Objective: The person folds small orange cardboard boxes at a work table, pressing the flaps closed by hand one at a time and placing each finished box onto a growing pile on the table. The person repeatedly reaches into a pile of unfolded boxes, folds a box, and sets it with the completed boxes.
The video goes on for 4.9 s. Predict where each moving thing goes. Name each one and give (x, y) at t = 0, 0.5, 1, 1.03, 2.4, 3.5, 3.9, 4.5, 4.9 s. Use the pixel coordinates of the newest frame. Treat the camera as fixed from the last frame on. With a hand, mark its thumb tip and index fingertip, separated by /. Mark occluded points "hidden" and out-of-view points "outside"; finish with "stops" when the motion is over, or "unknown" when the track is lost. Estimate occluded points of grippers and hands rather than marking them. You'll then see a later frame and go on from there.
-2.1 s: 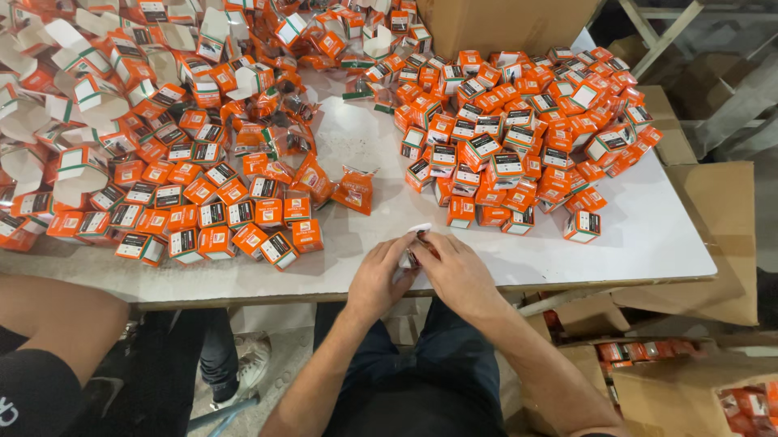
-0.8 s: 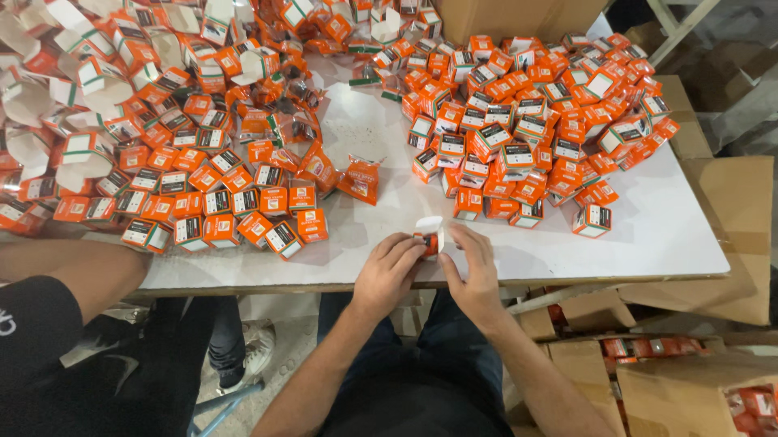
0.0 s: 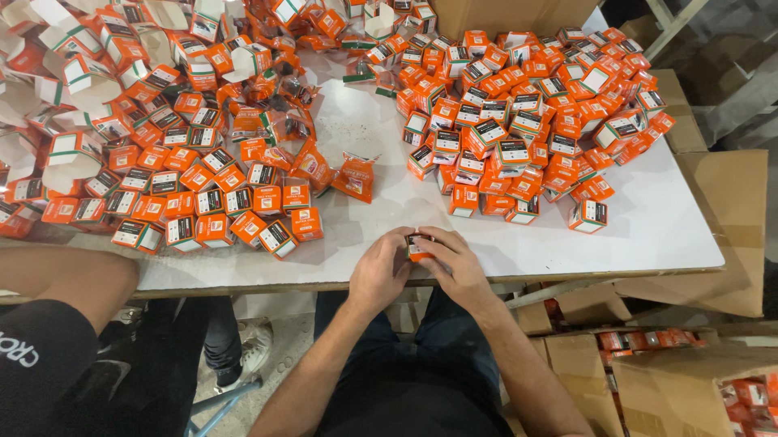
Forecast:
small orange cardboard box: (418, 246) (418, 245) (431, 187) stops
small orange cardboard box: hidden hidden hidden hidden (295, 58) (409, 235) (410, 235) (402, 234) (408, 244)
orange plastic parts packet: (355, 177) (355, 177) hidden hidden (419, 271) (440, 245) (436, 248) (405, 241) (413, 240)
left hand: (406, 264)/(401, 244) (408, 267)/(408, 258) (379, 187)/(371, 162) (377, 191)/(371, 166) (296, 65)/(286, 51) (392, 256)/(394, 246) (412, 251)/(404, 223) (411, 257)/(408, 216) (417, 258)/(410, 225)
right hand: (423, 261)/(420, 242) (423, 262)/(424, 248) (450, 246)/(454, 227) (446, 246)/(450, 228) (404, 261)/(403, 262) (428, 235)/(433, 228) (426, 261)/(442, 225) (409, 246)/(403, 228) (418, 239)/(422, 224)

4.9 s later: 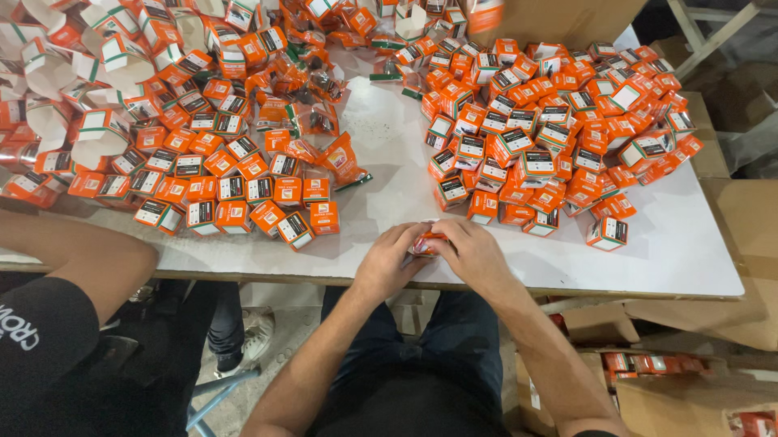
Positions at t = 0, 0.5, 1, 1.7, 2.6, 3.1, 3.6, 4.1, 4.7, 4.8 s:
small orange cardboard box: (421, 246) (431, 237) (427, 236) (430, 251) (584, 145) (590, 146) stops
small orange cardboard box: hidden (358, 109) (358, 109) (358, 109) (358, 109) (356, 105) (377, 117) (418, 237) stops
orange plastic parts packet: (342, 161) (342, 161) (342, 161) (342, 161) (345, 167) (409, 238) (419, 248) (449, 249) (454, 245) (456, 245)
left hand: (428, 262)/(424, 227) (422, 263)/(423, 235) (420, 266)/(422, 247) (424, 271)/(420, 237) (341, 155)/(336, 138) (375, 142)/(374, 128) (371, 127)/(379, 108) (420, 270)/(407, 239) (409, 249)/(406, 236) (405, 245)/(399, 240)
right hand: (431, 242)/(436, 228) (428, 256)/(432, 234) (430, 260)/(432, 237) (431, 260)/(433, 246) (588, 182)/(596, 164) (396, 271)/(397, 226) (419, 262)/(410, 245) (427, 246)/(437, 240) (436, 240)/(440, 229) (439, 240)/(443, 230)

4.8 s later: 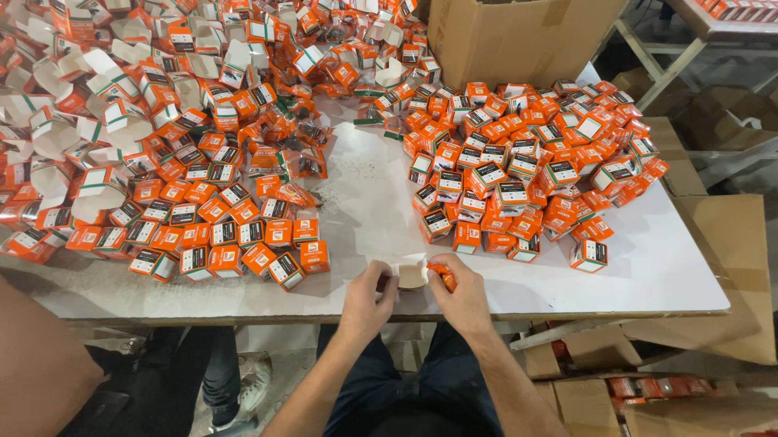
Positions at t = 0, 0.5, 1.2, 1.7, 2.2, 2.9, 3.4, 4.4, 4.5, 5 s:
orange plastic parts packet: (442, 276) (448, 275) (425, 279) (414, 275) (416, 274) (415, 280) (421, 277) hidden hidden hidden
left hand: (398, 278)/(391, 273) (418, 294)/(404, 271) (416, 305)/(416, 259) (421, 301)/(413, 263) (416, 302)/(411, 267) (413, 300)/(411, 267) (409, 301)/(415, 282) (414, 301)/(404, 275) (415, 302)/(407, 276) (409, 305)/(415, 289)
right hand: (430, 271)/(433, 261) (432, 271)/(441, 261) (425, 306)/(423, 279) (425, 283)/(427, 264) (425, 287)/(424, 272) (423, 293)/(423, 272) (424, 292)/(435, 261) (427, 290)/(427, 275) (425, 289)/(427, 278) (427, 301)/(421, 283)

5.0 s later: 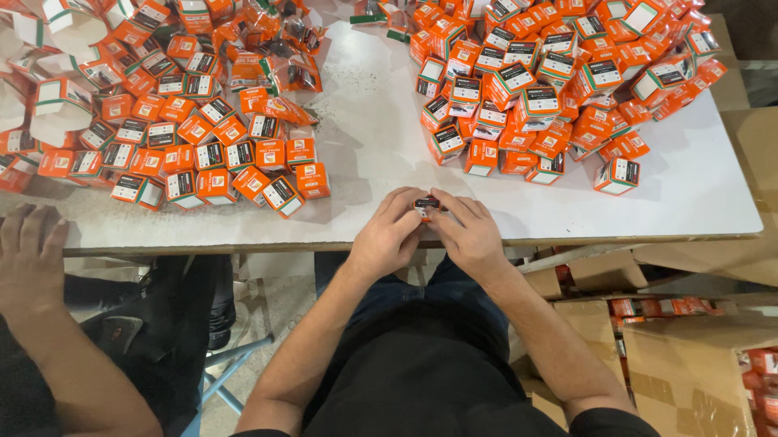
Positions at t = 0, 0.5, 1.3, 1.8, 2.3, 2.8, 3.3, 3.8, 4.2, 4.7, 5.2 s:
small orange cardboard box: (425, 208) (477, 198) (512, 183) stops
small orange cardboard box: hidden hidden hidden (335, 132) (423, 189) (418, 201) (422, 199) (415, 191) (418, 195) stops
orange plastic parts packet: (288, 110) (336, 157) (394, 214) (439, 203) (444, 205) (445, 203) (445, 217) (419, 187) (418, 200) (417, 204) hidden
left hand: (415, 232)/(423, 216) (323, 135)/(338, 116) (339, 146)/(331, 135) (333, 141)/(330, 130) (400, 228)/(415, 189) (406, 227)/(406, 209) (417, 222)/(419, 184) (414, 221)/(414, 179) (417, 218)/(412, 191) (417, 222)/(406, 191) (413, 223)/(421, 194)
right hand: (434, 228)/(429, 209) (473, 213)/(479, 195) (405, 221)/(396, 200) (428, 195)/(425, 189) (429, 197)/(435, 188) (438, 198)/(442, 192) (446, 236)/(455, 201) (423, 218)/(419, 191) (426, 204)/(431, 186) (420, 210)/(423, 190) (421, 213)/(424, 192)

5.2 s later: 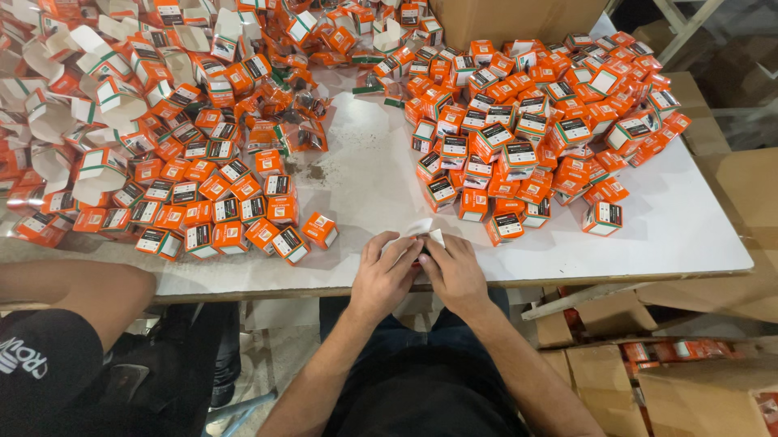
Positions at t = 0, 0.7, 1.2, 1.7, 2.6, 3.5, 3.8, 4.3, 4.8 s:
small orange cardboard box: (423, 243) (424, 252) (421, 253) (421, 256) (479, 194) stops
small orange cardboard box: (97, 176) (97, 176) (97, 176) (97, 176) (97, 176) (97, 176) (97, 176) (103, 168) (103, 161)
orange plastic parts packet: (306, 135) (306, 135) (306, 135) (306, 135) (306, 135) (388, 239) (405, 247) hidden hidden
left hand: (415, 268)/(420, 240) (416, 273)/(408, 257) (414, 269)/(403, 247) (412, 276)/(405, 252) (455, 192)/(448, 171) (348, 234)/(340, 196) (330, 214)/(314, 183) (109, 158)/(70, 148) (100, 138)/(88, 131)
right hand: (422, 259)/(424, 238) (427, 259)/(432, 229) (420, 267)/(421, 248) (421, 268)/(422, 258) (461, 263)/(454, 258) (384, 251)/(378, 225) (402, 248)/(402, 241) (424, 232)/(415, 229) (422, 234)/(414, 228)

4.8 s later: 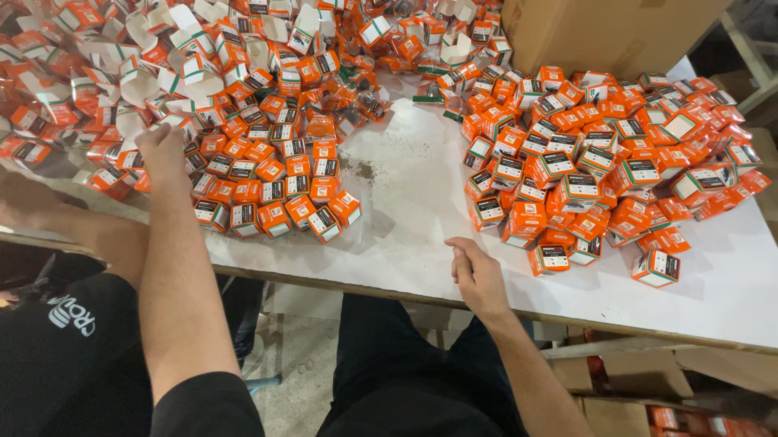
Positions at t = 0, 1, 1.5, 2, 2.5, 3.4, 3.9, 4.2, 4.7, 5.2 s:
small orange cardboard box: (174, 129) (445, 254) (443, 256) (451, 252) (451, 255) (456, 250) (456, 263) (453, 268) (447, 266) (593, 271)
orange plastic parts packet: hidden (472, 259) (482, 268) (493, 277) (450, 260) (453, 256) hidden hidden hidden hidden
left hand: (174, 107)/(165, 100) (423, 263)/(436, 247) (442, 273)/(435, 251) (438, 277)/(448, 237) (441, 282)/(450, 239) (441, 280)/(450, 259) (440, 285)/(440, 271) (441, 286)/(438, 257) (438, 286)/(435, 277) (442, 288)/(434, 254)
right hand: (456, 250)/(448, 242) (459, 250)/(463, 237) (457, 247)/(460, 241) (479, 283)/(499, 258) (454, 252)/(457, 245) (459, 270)/(473, 244) (460, 268)/(476, 249) (452, 283)/(454, 264) (452, 289)/(450, 268) (593, 291)/(613, 284)

